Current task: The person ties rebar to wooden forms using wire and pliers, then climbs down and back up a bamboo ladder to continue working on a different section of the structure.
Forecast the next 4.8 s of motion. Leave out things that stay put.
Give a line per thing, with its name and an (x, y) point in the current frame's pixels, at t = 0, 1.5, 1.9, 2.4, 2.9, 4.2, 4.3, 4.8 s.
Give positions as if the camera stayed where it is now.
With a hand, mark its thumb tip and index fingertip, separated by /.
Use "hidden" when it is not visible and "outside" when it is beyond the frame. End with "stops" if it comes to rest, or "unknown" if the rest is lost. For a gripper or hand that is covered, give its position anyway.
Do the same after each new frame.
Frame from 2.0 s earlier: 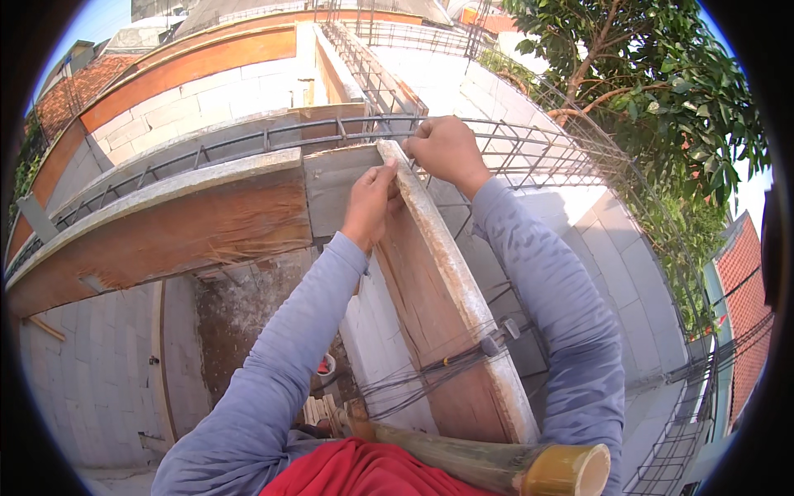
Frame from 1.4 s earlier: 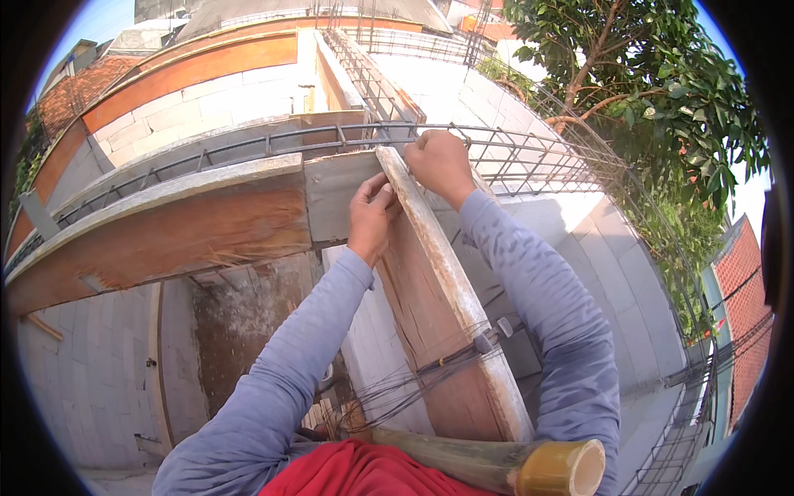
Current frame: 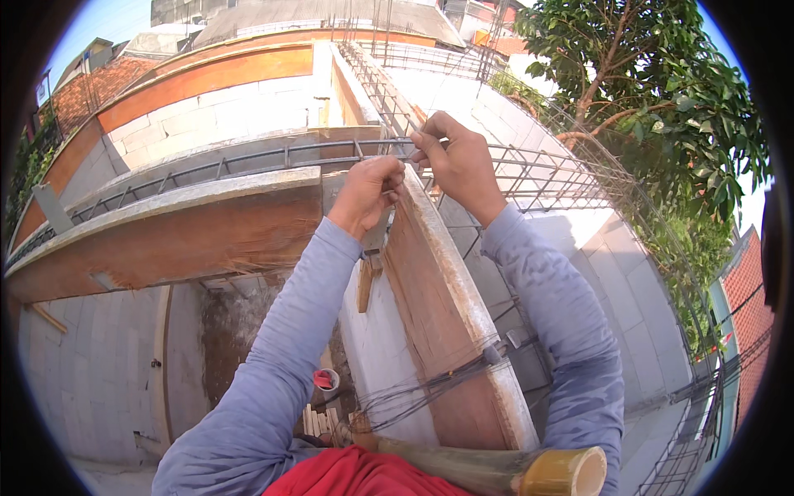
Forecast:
thin strand of tie wire: (408, 160) (421, 179) (422, 178) (420, 179) (419, 179) (422, 185) (424, 185) (419, 175)
left hand: (396, 163)/(397, 169) (410, 178)/(412, 187) (409, 178)/(412, 188) (408, 178)/(411, 188) (410, 177)/(413, 190) (411, 205)/(412, 201) stops
right hand: (418, 136)/(425, 143) (429, 165)/(435, 167) (431, 164)/(439, 168) (427, 165)/(437, 167) (428, 169)/(438, 174) (434, 175)/(430, 177) (435, 172)/(431, 173) (427, 168)/(432, 169)

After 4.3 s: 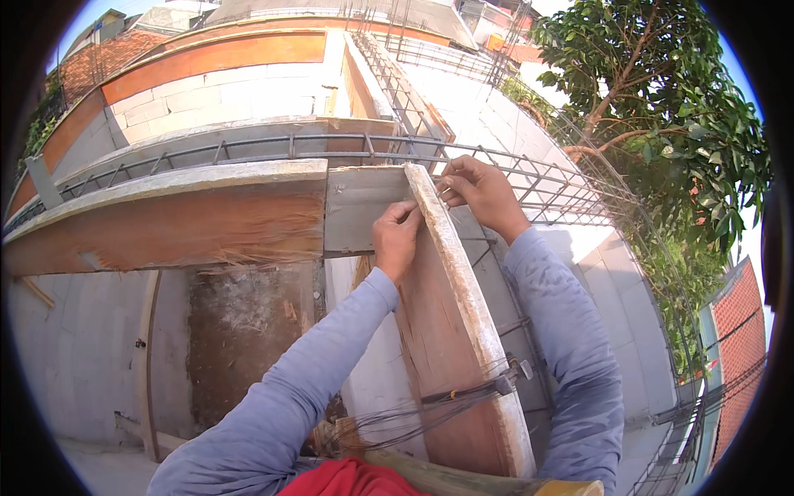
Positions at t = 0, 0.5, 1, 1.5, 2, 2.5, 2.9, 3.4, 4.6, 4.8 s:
thin strand of tie wire: (434, 190) (430, 179) (436, 184) (433, 197) (436, 195) (440, 197) (438, 199) (451, 195) (449, 185) (449, 186)
right hand: (448, 177)/(444, 178) (441, 173)/(445, 175) (446, 173)/(450, 179) (450, 175)/(450, 177) (456, 180)/(455, 182) (458, 182)/(456, 182) (451, 187)/(450, 188) (465, 195)/(465, 195) (460, 183)/(459, 185) (458, 182)/(457, 186)

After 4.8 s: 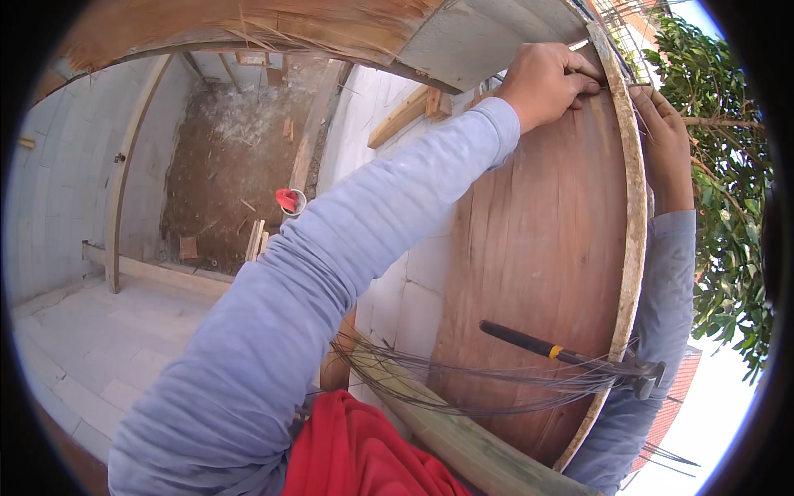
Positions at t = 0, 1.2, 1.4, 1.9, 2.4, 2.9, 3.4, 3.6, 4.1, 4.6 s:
thin strand of tie wire: (623, 86) (595, 51) (597, 51) (598, 49) (629, 75) (598, 107) (568, 91) (563, 97) (558, 97) (618, 102)
left hand: (593, 84)/(595, 81) (573, 70)/(577, 70) (565, 75)/(573, 71) (556, 73)/(564, 71) (286, 166)/(284, 161) (477, 59)/(489, 36) (551, 70)/(550, 69) (546, 73)/(545, 73) (522, 60)/(522, 58) (532, 40)/(515, 40)
right hand: (635, 89)/(623, 90) (620, 67)/(612, 74) (628, 57)/(614, 71) (632, 42)/(616, 57) (647, 71)/(634, 101) (643, 149)/(639, 132) (602, 155)/(592, 141) (610, 147)/(595, 132) (606, 155)/(594, 149) (676, 155)/(677, 159)

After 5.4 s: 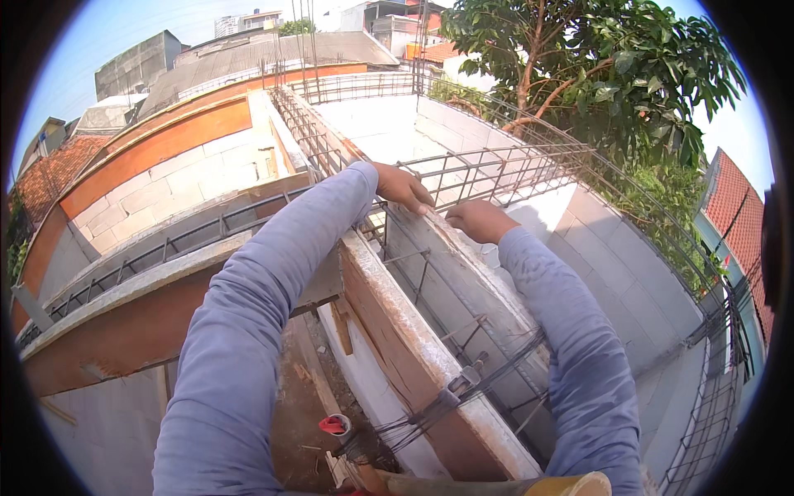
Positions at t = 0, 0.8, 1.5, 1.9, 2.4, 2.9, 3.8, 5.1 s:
thin strand of tie wire: (440, 212) (436, 213) (403, 182) (315, 220) (361, 191) (380, 219) (370, 240) (369, 214)
left hand: (424, 214)/(433, 205) (416, 219)/(423, 210) (379, 180)/(385, 200) (279, 215)/(295, 217) (337, 233)/(339, 255) (345, 232)/(340, 252) (352, 236)/(350, 255) (345, 232)/(346, 255)
right hand: (450, 222)/(450, 220) (451, 215)/(464, 213) (413, 168)/(416, 178) (349, 223)/(349, 220) (391, 121)/(384, 131) (463, 87)/(471, 61) (431, 288)/(491, 265) (387, 143)/(400, 167)

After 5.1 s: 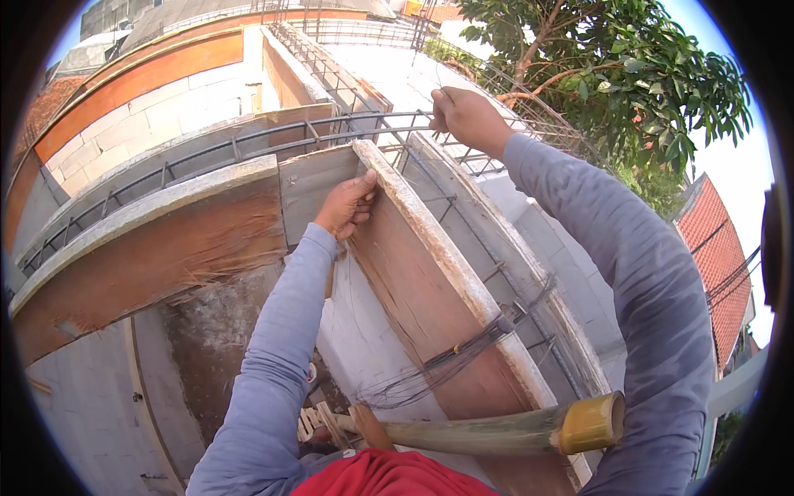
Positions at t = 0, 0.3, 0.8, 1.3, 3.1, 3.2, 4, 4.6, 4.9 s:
thin strand of tie wire: (399, 155) (400, 152) (398, 155) (378, 154) (359, 184) (362, 185) (364, 181) (358, 191) (350, 194)
left hand: (372, 170)/(366, 193) (379, 170)/(370, 194) (382, 171)/(370, 195) (386, 172)/(365, 176) (369, 187)/(375, 197) (373, 189)/(377, 199) (367, 178)/(369, 171) (362, 171)/(358, 167) (348, 165)/(349, 175)
right hand: (432, 91)/(437, 116) (422, 86)/(425, 107) (423, 81)/(426, 104) (375, 135)/(386, 139) (364, 164)/(365, 158) (365, 164)/(366, 159) (380, 123)/(367, 111) (581, 240)/(582, 227) (539, 292)/(537, 268)

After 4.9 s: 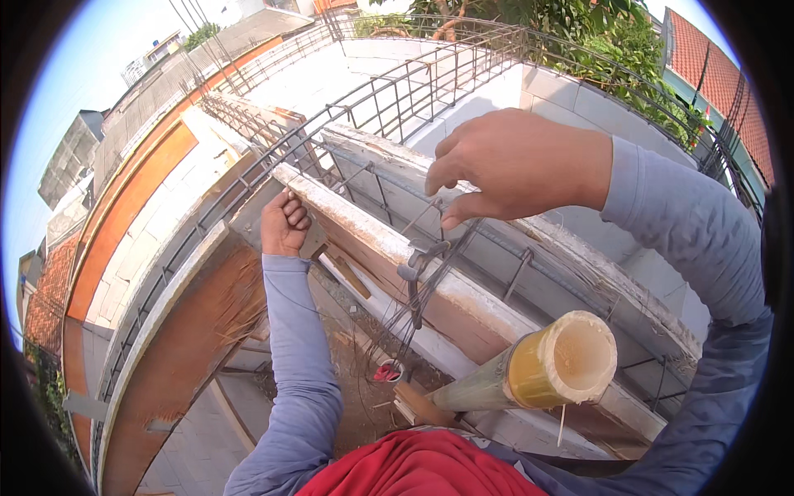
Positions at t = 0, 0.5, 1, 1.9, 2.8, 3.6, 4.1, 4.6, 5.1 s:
black pliers with yellow bands: (419, 277) (417, 287) (369, 236) (193, 210) (298, 257) (306, 252) (299, 259) (277, 239) (275, 228)
thin strand of tie wire: (301, 211) hidden hidden hidden hidden (285, 205) (297, 206) (294, 196) (290, 193)
left hand: (287, 189)/(291, 197) (266, 342)/(288, 345) (240, 306)/(219, 285) (204, 230)/(208, 203) (311, 284)/(300, 259) (298, 203)/(283, 189) (282, 202)/(288, 211) (261, 229)/(256, 226) (268, 240)/(265, 231)
right hand: (456, 216)/(451, 191) (425, 282)/(416, 257) (348, 203)/(337, 168) unknown

